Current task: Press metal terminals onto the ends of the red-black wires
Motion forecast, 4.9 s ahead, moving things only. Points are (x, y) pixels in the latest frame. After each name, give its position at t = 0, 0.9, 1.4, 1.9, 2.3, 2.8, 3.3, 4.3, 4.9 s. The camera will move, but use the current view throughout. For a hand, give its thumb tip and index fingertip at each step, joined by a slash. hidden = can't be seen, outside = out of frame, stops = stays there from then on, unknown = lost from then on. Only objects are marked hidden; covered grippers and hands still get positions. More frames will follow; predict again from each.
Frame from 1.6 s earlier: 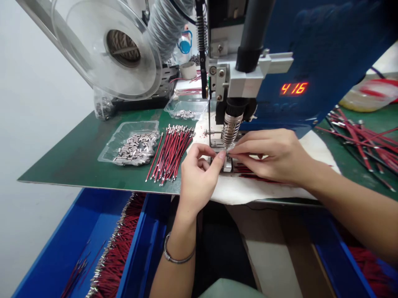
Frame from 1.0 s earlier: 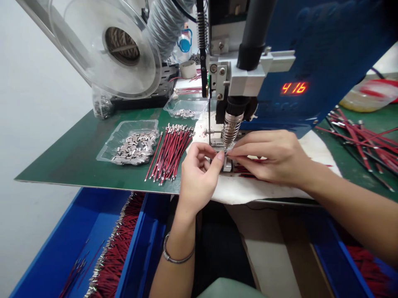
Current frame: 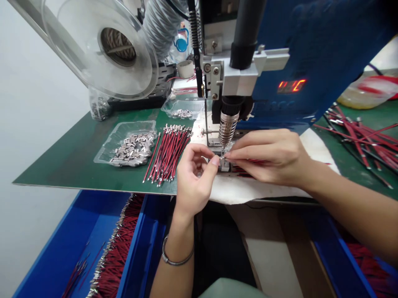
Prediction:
red-black wire: (231, 159) (247, 153) stops

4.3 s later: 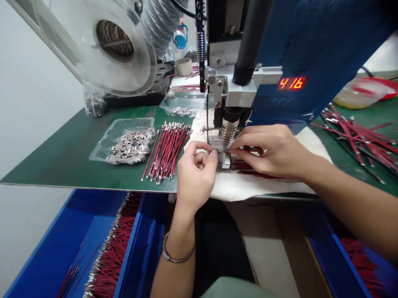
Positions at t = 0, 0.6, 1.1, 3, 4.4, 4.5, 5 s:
red-black wire: (248, 149) (249, 149) (249, 149) (252, 162) (276, 161) (276, 161) (282, 160)
small metal terminal: (221, 151) (222, 151) (221, 150) (237, 166) (255, 165) (254, 165) (259, 165)
left hand: (217, 150)/(213, 154) (218, 151)/(212, 154) (217, 149)/(210, 153) (210, 145)/(203, 150) (214, 146)/(207, 152) stops
right hand: (235, 149)/(231, 157) (235, 149)/(231, 157) (235, 149)/(231, 156) (256, 158)/(258, 169) (271, 167)/(263, 183) (272, 167)/(267, 183) (281, 168)/(281, 188)

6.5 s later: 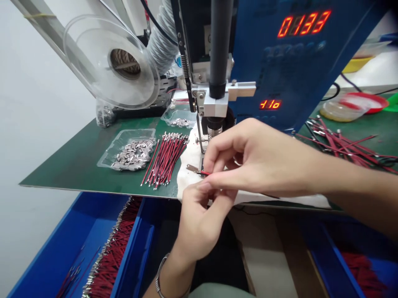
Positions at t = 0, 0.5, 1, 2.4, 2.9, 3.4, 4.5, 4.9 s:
red-black wire: (215, 176) (235, 206) (166, 159) hidden hidden hidden hidden hidden
left hand: (234, 181)/(229, 210) (227, 188)/(247, 202) (161, 157)/(163, 173) (164, 161)/(159, 165) (138, 148)/(138, 150) (148, 148)/(146, 150) (145, 152)/(144, 152) (141, 144)/(138, 144)
right hand: (203, 181)/(212, 185) (201, 179)/(211, 196) (242, 216)/(265, 215) unknown

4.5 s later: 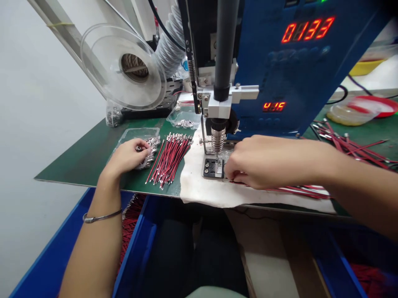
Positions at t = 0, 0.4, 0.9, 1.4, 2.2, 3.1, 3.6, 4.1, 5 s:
red-black wire: hidden hidden hidden (256, 183) (241, 157) (238, 158) stops
small metal terminal: hidden (146, 144) (191, 149) (205, 154) (210, 153) (214, 158) (215, 157) (213, 157) (217, 159)
left hand: (150, 151)/(149, 152) (147, 143)/(144, 144) (184, 144)/(186, 147) (209, 151)/(204, 155) (213, 150)/(207, 152) (213, 159)/(212, 158) (214, 158)/(213, 157) (210, 156)/(213, 151) (216, 157)/(214, 157)
right hand: (244, 174)/(248, 182) (240, 176)/(238, 186) (251, 178)/(255, 187) (246, 175)/(249, 184) (225, 162)/(230, 164) (226, 160)/(221, 167) stops

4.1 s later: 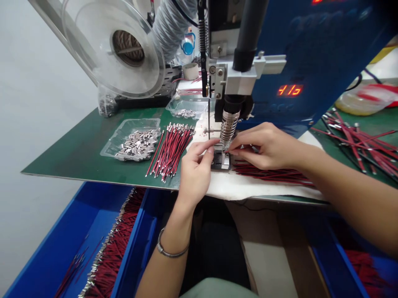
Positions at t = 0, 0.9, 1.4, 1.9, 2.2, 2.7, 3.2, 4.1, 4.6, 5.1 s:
left hand: (216, 145)/(219, 141) (223, 147)/(220, 147) stops

